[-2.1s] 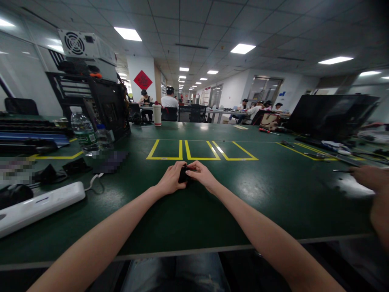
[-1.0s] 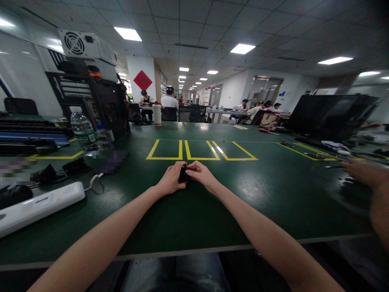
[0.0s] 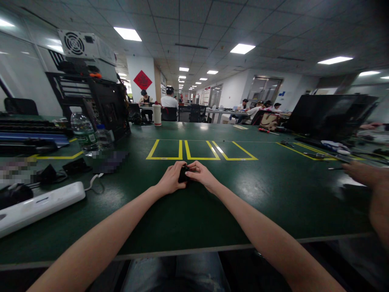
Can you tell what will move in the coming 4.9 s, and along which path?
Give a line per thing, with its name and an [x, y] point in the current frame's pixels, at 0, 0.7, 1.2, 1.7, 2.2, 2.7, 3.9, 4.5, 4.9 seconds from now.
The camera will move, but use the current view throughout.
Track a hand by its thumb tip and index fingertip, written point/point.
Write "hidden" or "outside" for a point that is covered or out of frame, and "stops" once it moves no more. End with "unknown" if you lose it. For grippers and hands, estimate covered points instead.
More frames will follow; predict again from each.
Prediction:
black plastic housing: [183, 174] [183, 174] [183, 174] [183, 174] [180, 171] [180, 170] [79, 215] [188, 177] [187, 176]
left hand: [186, 183]/[188, 166] [186, 183]/[188, 166] [185, 183]/[188, 166] [186, 183]/[188, 165] [184, 178]/[183, 164] [187, 179]/[184, 165] [101, 210]/[105, 189] [193, 187]/[195, 166] [192, 186]/[194, 167]
right hand: [187, 174]/[188, 168] [188, 173]/[189, 169] [188, 173]/[189, 168] [190, 173]/[188, 168] [193, 172]/[193, 166] [191, 181]/[191, 172] [82, 219]/[93, 204] [192, 181]/[192, 166] [192, 179]/[191, 165]

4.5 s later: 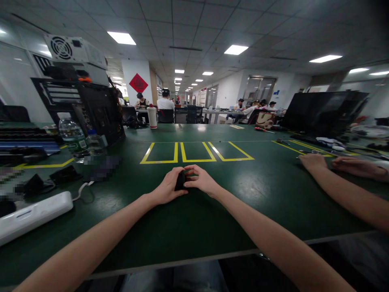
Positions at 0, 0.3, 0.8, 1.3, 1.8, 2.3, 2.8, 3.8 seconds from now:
right hand: [185, 186]/[185, 169] [185, 183]/[184, 169] [184, 180]/[184, 176] [185, 179]/[184, 176] [184, 183]/[185, 176] [184, 177]/[184, 176] stops

